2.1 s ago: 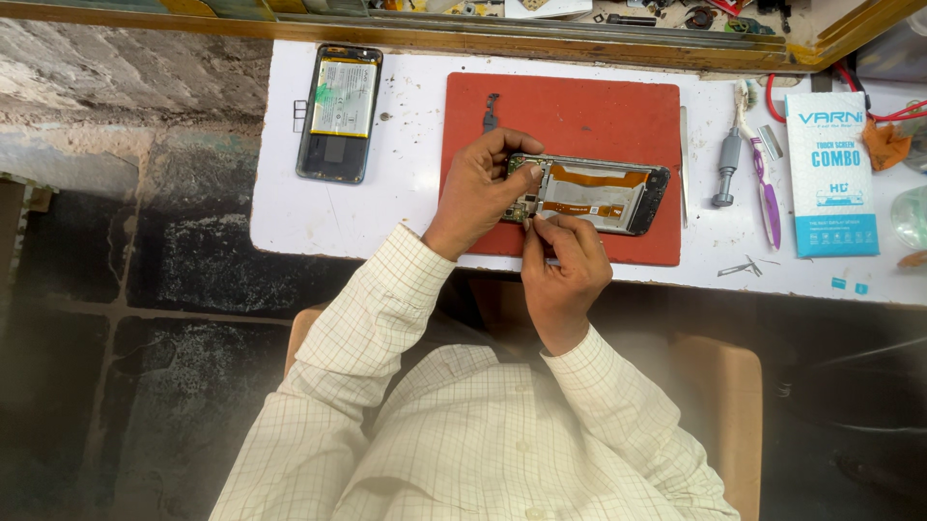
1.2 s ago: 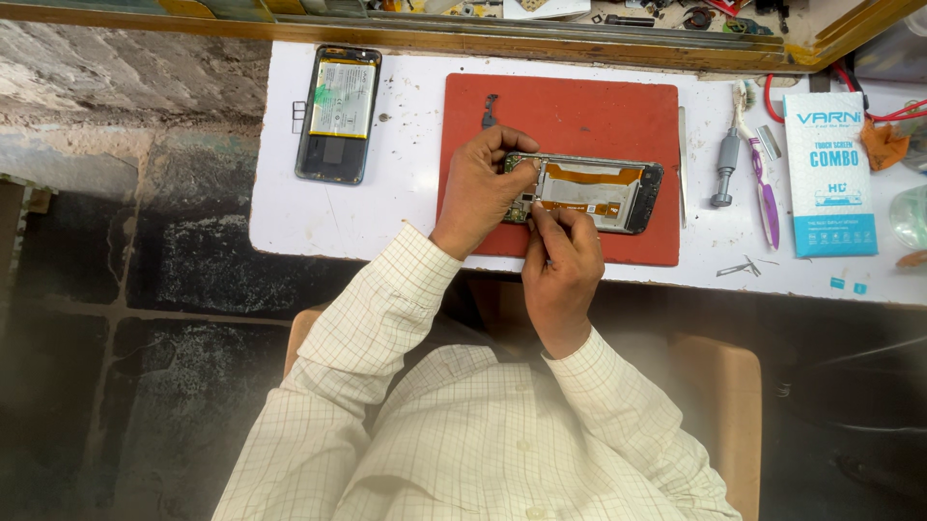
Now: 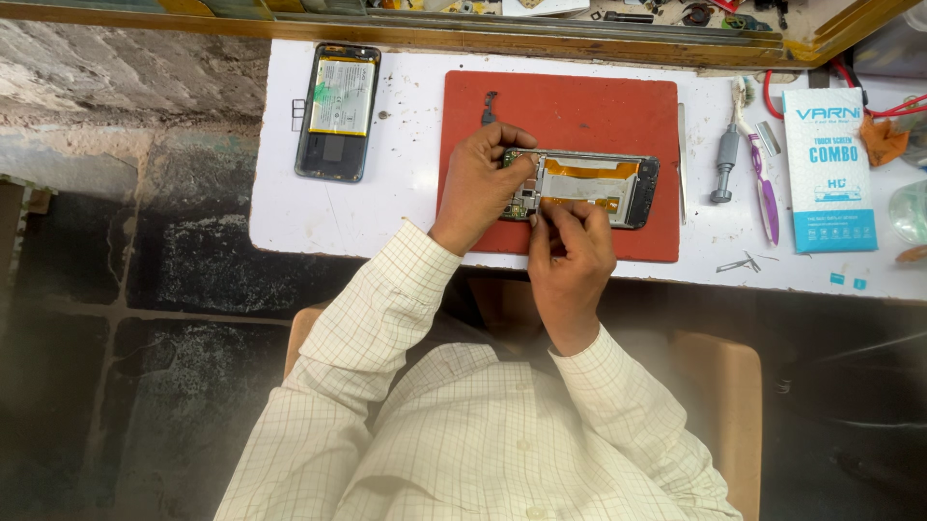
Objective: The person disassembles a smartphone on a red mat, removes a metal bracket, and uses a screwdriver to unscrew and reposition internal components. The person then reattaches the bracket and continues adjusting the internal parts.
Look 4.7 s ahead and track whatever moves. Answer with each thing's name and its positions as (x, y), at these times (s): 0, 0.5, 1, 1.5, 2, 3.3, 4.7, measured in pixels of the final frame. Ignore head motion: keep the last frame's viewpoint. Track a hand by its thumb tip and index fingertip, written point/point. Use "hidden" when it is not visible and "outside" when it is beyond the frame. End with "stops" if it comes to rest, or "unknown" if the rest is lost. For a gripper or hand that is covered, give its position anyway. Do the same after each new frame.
thin silver metal bracket: (539, 185) (540, 184) (538, 185) (538, 185) (538, 186) (541, 183) (654, 140)
right hand: (538, 217)/(544, 203) (557, 242)/(550, 217) (541, 246)/(538, 211) (540, 249)/(537, 213) (541, 248)/(538, 214) (528, 209)/(545, 197) (660, 159)/(672, 142)

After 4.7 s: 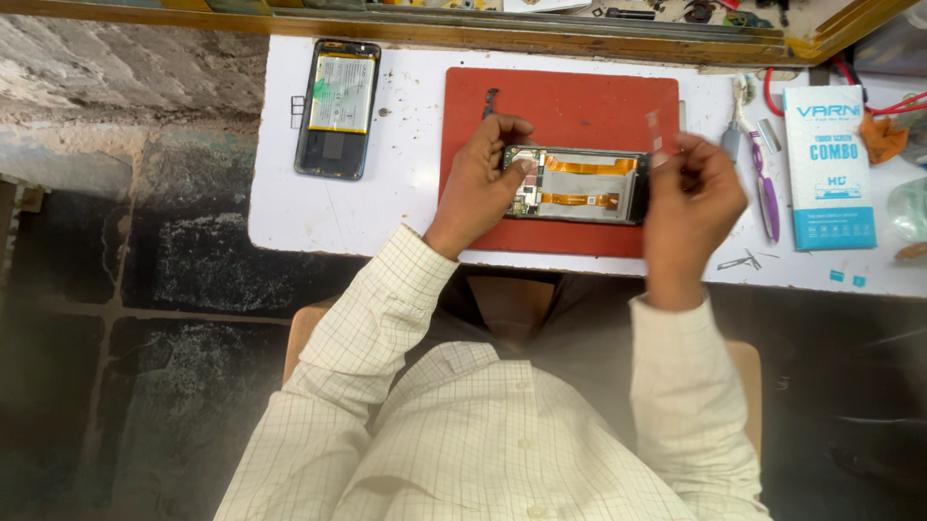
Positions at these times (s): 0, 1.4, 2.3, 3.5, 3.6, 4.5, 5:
gray precision screwdriver: (730, 142) (620, 149) (584, 140) (562, 119) (556, 116) stops
left hand: (531, 162)/(531, 131) (525, 226)/(529, 172) (526, 223)/(534, 183) stops
right hand: (661, 155)/(672, 138) (626, 158)/(638, 132) (591, 145)/(600, 126) (560, 129)/(564, 89) (552, 128)/(552, 72) (546, 135)/(566, 79) (542, 136)/(563, 65)

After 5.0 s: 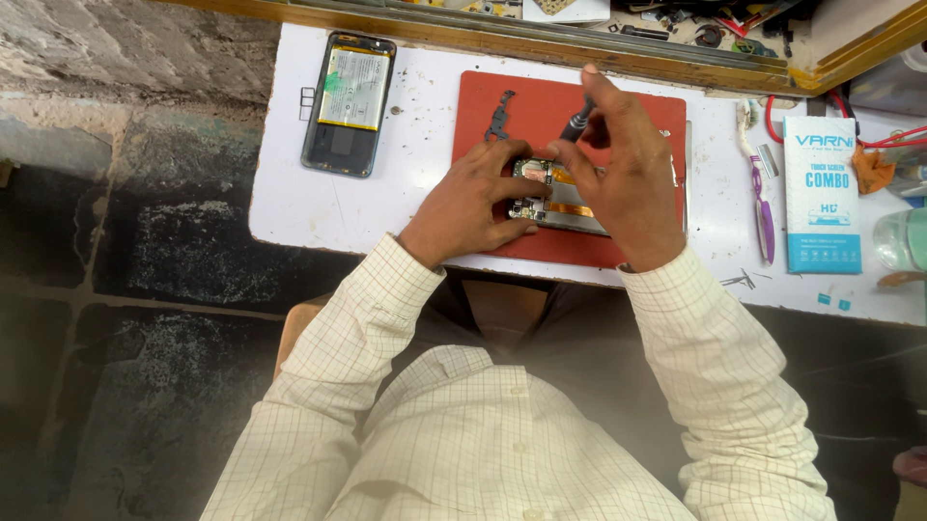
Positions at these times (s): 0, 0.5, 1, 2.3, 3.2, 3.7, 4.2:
gray precision screwdriver: (575, 126) (521, 134) (497, 169) (600, 144) (592, 143) (576, 131) (578, 129)
right hand: (559, 146)/(589, 79) (583, 154)/(582, 128) (536, 166)/(505, 139) (596, 158)/(630, 92) (588, 156)/(608, 92) (561, 139)/(566, 120) (548, 152)/(577, 113)

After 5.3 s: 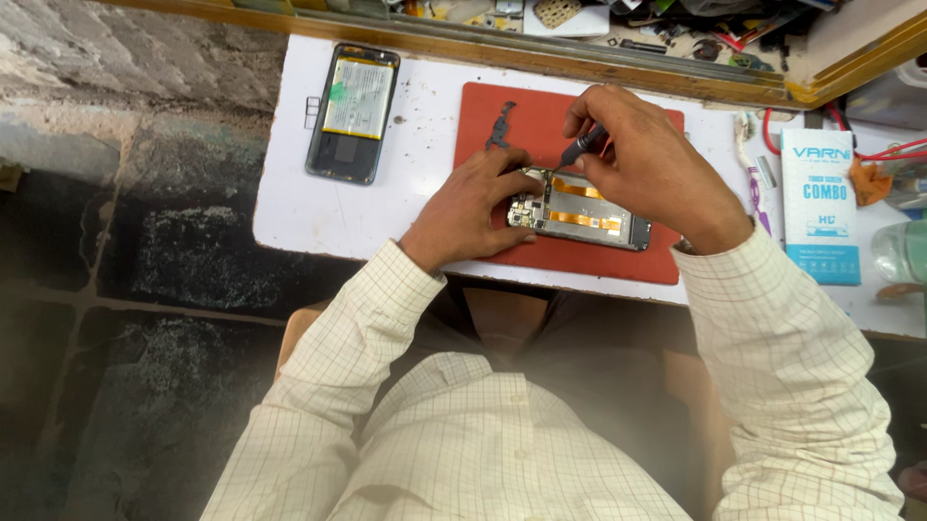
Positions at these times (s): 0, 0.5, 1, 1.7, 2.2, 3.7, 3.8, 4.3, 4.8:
gray precision screwdriver: (578, 148) (591, 159) (600, 158) (593, 152) (580, 144) (582, 141) (577, 147) (592, 162) (642, 179)
right hand: (572, 155)/(570, 128) (598, 168)/(590, 147) (602, 166)/(600, 146) (590, 165)/(598, 141) (580, 150)/(582, 138) (563, 158)/(567, 121) (567, 136)/(584, 124) (593, 170)/(589, 151) (637, 191)/(661, 169)

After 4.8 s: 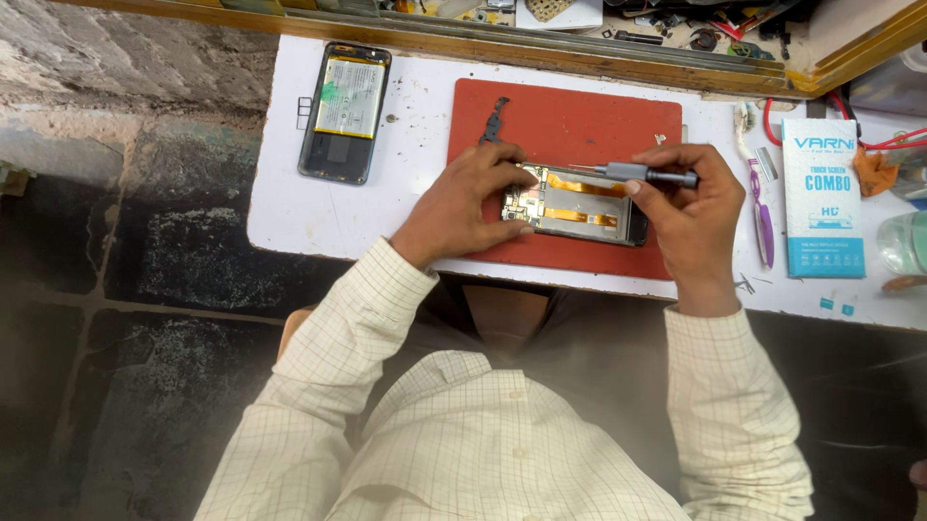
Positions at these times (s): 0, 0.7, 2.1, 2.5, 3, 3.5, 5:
thin silver metal bracket: (660, 140) (660, 140) (660, 140) (660, 140) (660, 140) (660, 140) (547, 194)
gray precision screwdriver: (632, 172) (649, 190) (746, 183) (717, 184) stops
left hand: (523, 231)/(529, 185) (533, 155)/(531, 153) (472, 200)/(480, 189) (471, 200)/(478, 190) (473, 202)/(480, 192) (475, 204)/(480, 194) (554, 162)/(544, 165)
right hand: (630, 184)/(653, 161) (640, 198)/(668, 185) (735, 193)/(750, 194) (766, 214)/(801, 199) (683, 199)/(695, 182) (797, 296)/(816, 278) (557, 200)/(551, 205)

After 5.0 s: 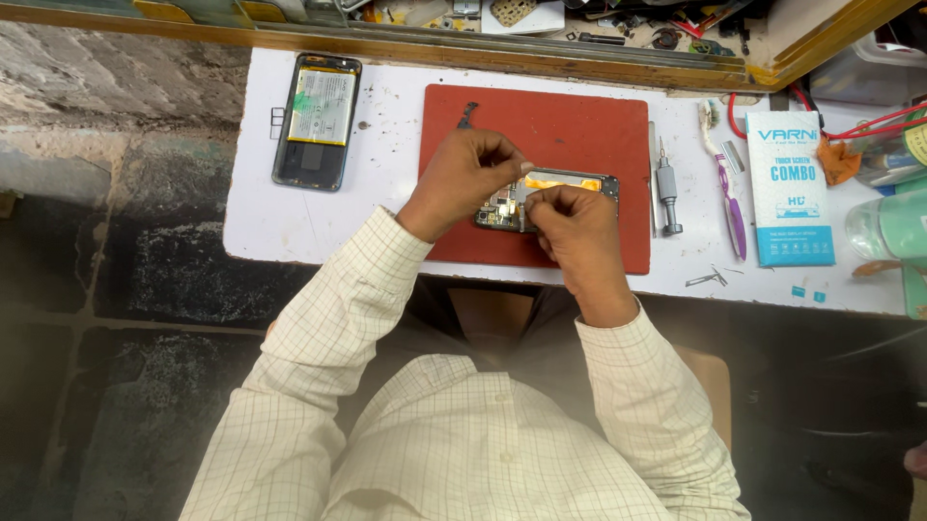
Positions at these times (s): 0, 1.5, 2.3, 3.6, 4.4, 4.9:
left hand: (526, 165)/(518, 168) (481, 203)/(515, 179) (479, 202)/(515, 181) (496, 236)/(516, 184) stops
right hand: (532, 202)/(526, 208) (526, 247)/(512, 213) stops

